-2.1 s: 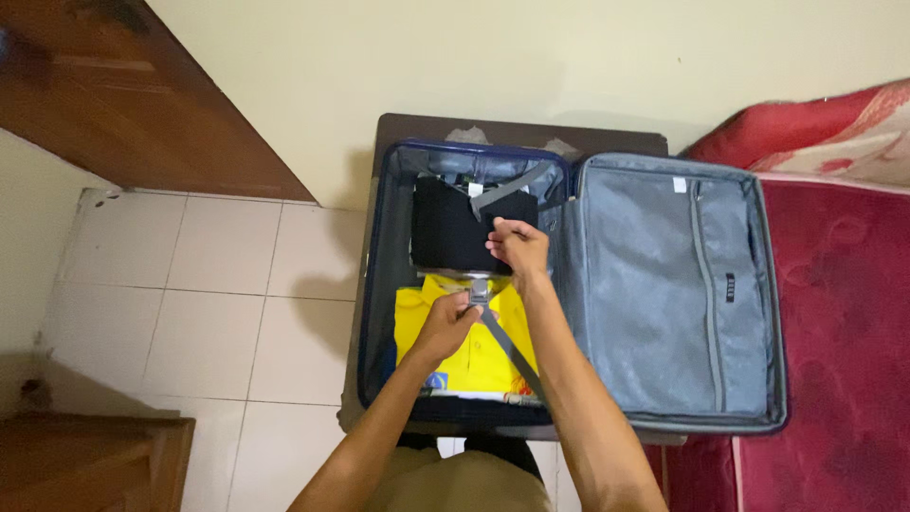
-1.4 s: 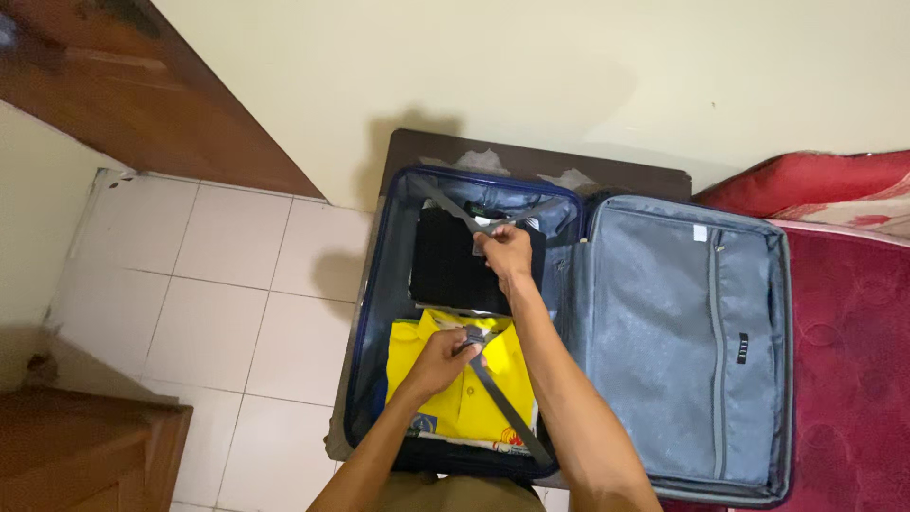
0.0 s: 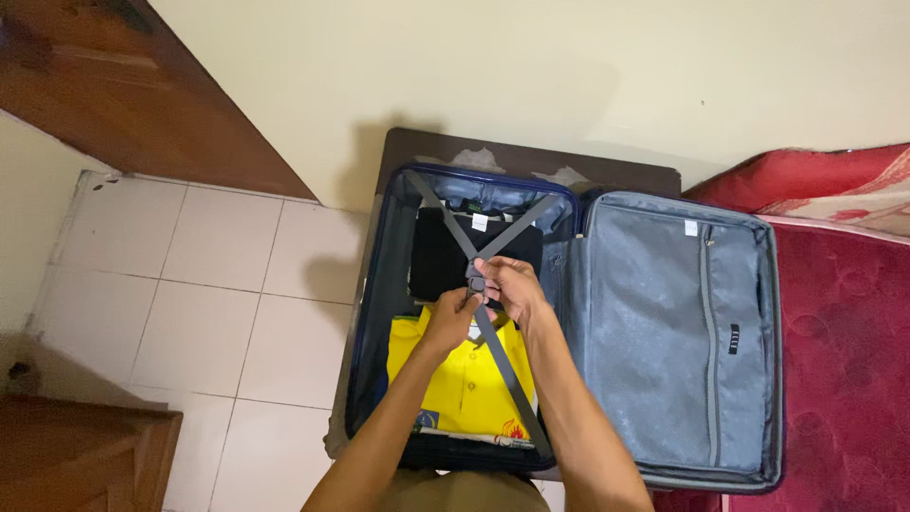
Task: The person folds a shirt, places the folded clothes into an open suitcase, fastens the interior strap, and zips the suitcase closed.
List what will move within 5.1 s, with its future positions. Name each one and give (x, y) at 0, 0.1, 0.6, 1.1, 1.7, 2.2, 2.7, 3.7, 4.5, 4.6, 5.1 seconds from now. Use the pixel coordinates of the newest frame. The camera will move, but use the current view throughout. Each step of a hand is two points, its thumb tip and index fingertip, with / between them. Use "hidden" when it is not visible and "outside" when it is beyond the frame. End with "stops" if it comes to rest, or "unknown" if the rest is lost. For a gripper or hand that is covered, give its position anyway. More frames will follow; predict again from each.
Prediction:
blue hard-shell suitcase: (566, 327) (566, 327) (566, 327) (566, 327) (566, 327) (566, 327) (578, 329) (578, 329) (687, 324) (691, 325) (643, 329)
gray strap with buckle: (475, 256) (475, 257) (478, 257) (476, 257) (476, 269) (476, 277) (544, 285) stops
gray strap with buckle: (481, 313) (481, 312) (480, 315) (478, 314) (480, 315) (474, 316) (545, 324) stops
left hand: (481, 295)/(489, 301) (480, 294)/(491, 300) (478, 299)/(487, 305) (478, 294)/(488, 302) (481, 299)/(492, 304) (466, 309)/(457, 319) (379, 319)/(368, 307) (378, 328)/(375, 316) (427, 332)/(414, 313) (438, 326)/(421, 306) (444, 331)/(427, 311)
right hand: (478, 261)/(483, 267) (477, 264)/(482, 270) (480, 261)/(484, 268) (478, 264)/(481, 270) (477, 272)/(481, 279) (488, 281)/(499, 279) (701, 367)/(724, 370) (784, 376)/(791, 388) outside outside (834, 348)/(819, 330)

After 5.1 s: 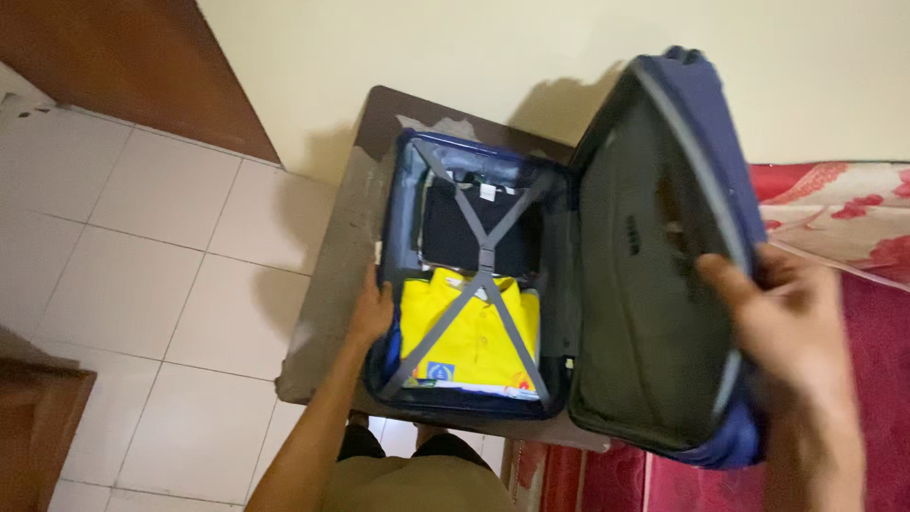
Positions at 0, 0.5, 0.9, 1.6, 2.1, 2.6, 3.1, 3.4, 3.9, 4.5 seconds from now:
blue hard-shell suitcase: (566, 270) (482, 265) (474, 283) (482, 274) (475, 266) (477, 255) (481, 248) (484, 249) (491, 265) (488, 265)
left hand: (387, 283)/(371, 263) (388, 285)/(366, 260) (345, 265)/(363, 262) (368, 282)/(358, 280) (357, 298)/(340, 276) (351, 302)/(353, 296) (365, 263)/(358, 260) (372, 223)/(369, 227) (387, 170)/(387, 209) (385, 163)/(380, 191)
right hand: (706, 264)/(698, 254) (395, 299)/(413, 302) (338, 320)/(357, 311) (552, 325)/(544, 315) (574, 358)/(558, 346) (554, 351)/(552, 341) (563, 345)/(556, 331) (599, 311)/(574, 304) (612, 264)/(586, 279) (605, 243)/(572, 270)

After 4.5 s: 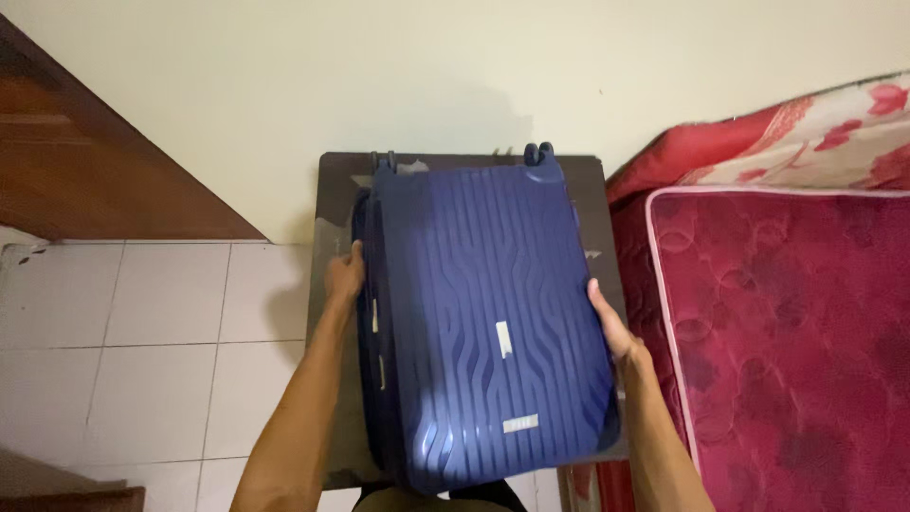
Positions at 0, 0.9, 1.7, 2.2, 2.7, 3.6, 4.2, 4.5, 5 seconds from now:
blue hard-shell suitcase: (483, 321) (480, 318) (481, 303) (484, 292) (486, 287) (487, 298) (487, 303) (487, 292) (482, 279)
left hand: (359, 242)/(361, 267) (359, 248)/(368, 282) (358, 214)/(373, 227) (361, 210)/(377, 217) (365, 216)/(381, 237) (372, 218)/(386, 232) (364, 220)/(369, 243) stops
right hand: (594, 282)/(568, 306) (556, 235)/(550, 231) (560, 227)/(559, 216) (557, 184)/(556, 183) (527, 184)/(527, 186) (516, 181)/(525, 177) (513, 176)/(515, 171) (506, 181)/(516, 176) (455, 177)/(470, 178)

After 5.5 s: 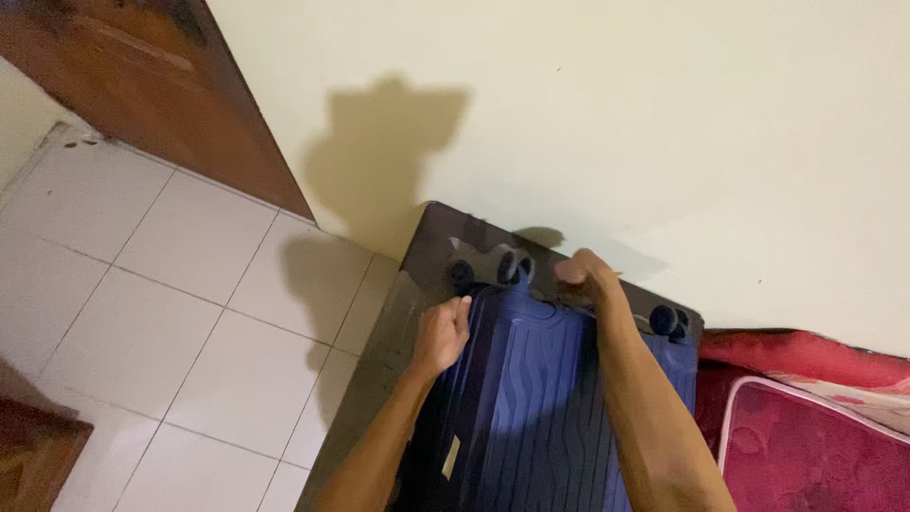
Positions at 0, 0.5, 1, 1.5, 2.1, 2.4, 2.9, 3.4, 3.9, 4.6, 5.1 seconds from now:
blue hard-shell suitcase: (549, 410) (557, 402) (546, 407) (554, 406) (549, 408) (547, 415) (546, 436) (547, 425) (547, 439) (558, 446) (573, 469)
left hand: (468, 300)/(460, 322) (471, 286)/(458, 299) (471, 282)/(485, 279) (486, 276)/(500, 274) (444, 273)/(459, 279) (424, 319)/(438, 316) (446, 309)/(445, 305) (440, 304)/(438, 307) (412, 404)/(418, 397) (373, 495)/(395, 480) outside
right hand: (567, 282)/(577, 285) (509, 249)/(514, 254) (520, 272)/(512, 262) (488, 273)/(508, 244) (496, 272)/(514, 242) (489, 271)/(509, 245) (478, 307)/(536, 261) (476, 347)/(525, 299) (472, 364)/(518, 324) outside outside

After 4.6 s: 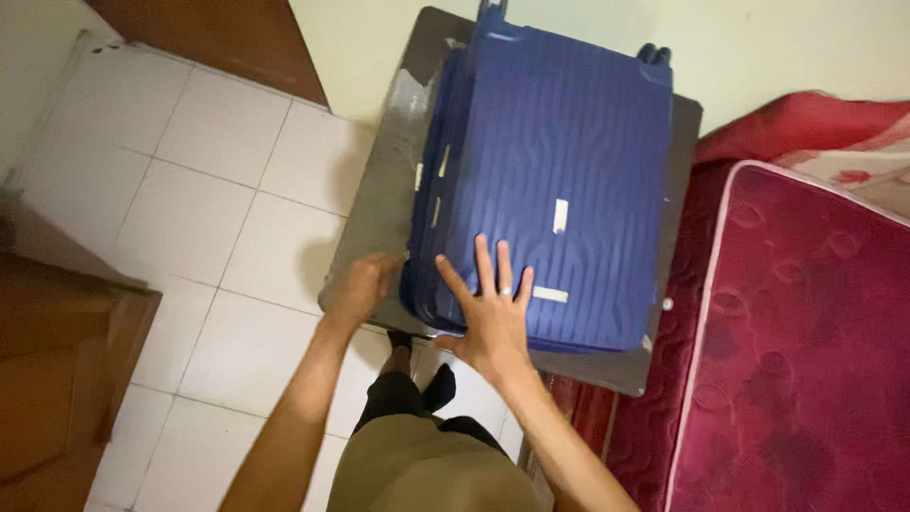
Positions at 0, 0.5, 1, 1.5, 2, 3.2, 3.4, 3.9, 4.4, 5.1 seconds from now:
blue hard-shell suitcase: (540, 189) (553, 198) (569, 214) (545, 209) (534, 210) (509, 208) (514, 209) (521, 210) (527, 214) (530, 229)
left hand: (382, 272)/(400, 260) (398, 321)/(409, 306) (454, 352)/(458, 347) (426, 344)/(426, 343) (417, 332)/(423, 346) (389, 342)/(403, 342) (393, 344)/(402, 345) (338, 322)/(354, 311) (392, 226)/(396, 232) (422, 151)/(415, 155)
right hand: (438, 352)/(439, 258) (454, 323)/(471, 272) (459, 328)/(480, 313) (441, 341)/(439, 348) (435, 363)/(438, 366) (618, 349)/(620, 352) (626, 333)/(626, 331) (631, 321)/(605, 317) (629, 348)/(588, 330) (533, 363)/(512, 351)

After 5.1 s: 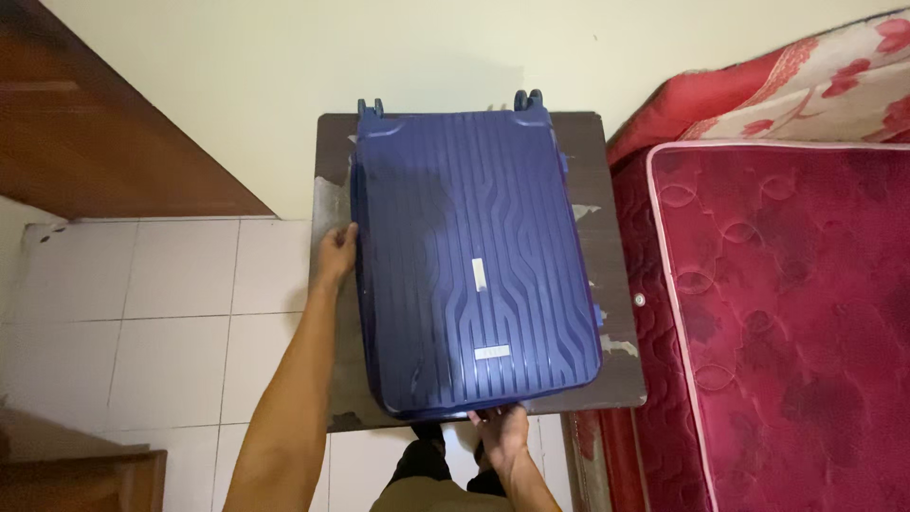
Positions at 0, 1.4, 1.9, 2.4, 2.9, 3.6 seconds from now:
blue hard-shell suitcase: (473, 263) (511, 257) (509, 261) (500, 275) (508, 281) (508, 291)
left hand: (353, 225)/(350, 229) (361, 222)/(317, 215) (358, 304)/(335, 301) (360, 334)/(337, 338) (343, 326)/(329, 333) (380, 310)/(367, 305)
right hand: (516, 390)/(495, 384) (614, 291)/(591, 287) (615, 244)/(593, 250) (612, 245)/(598, 252) (650, 271)/(625, 274) (640, 288)/(635, 283)

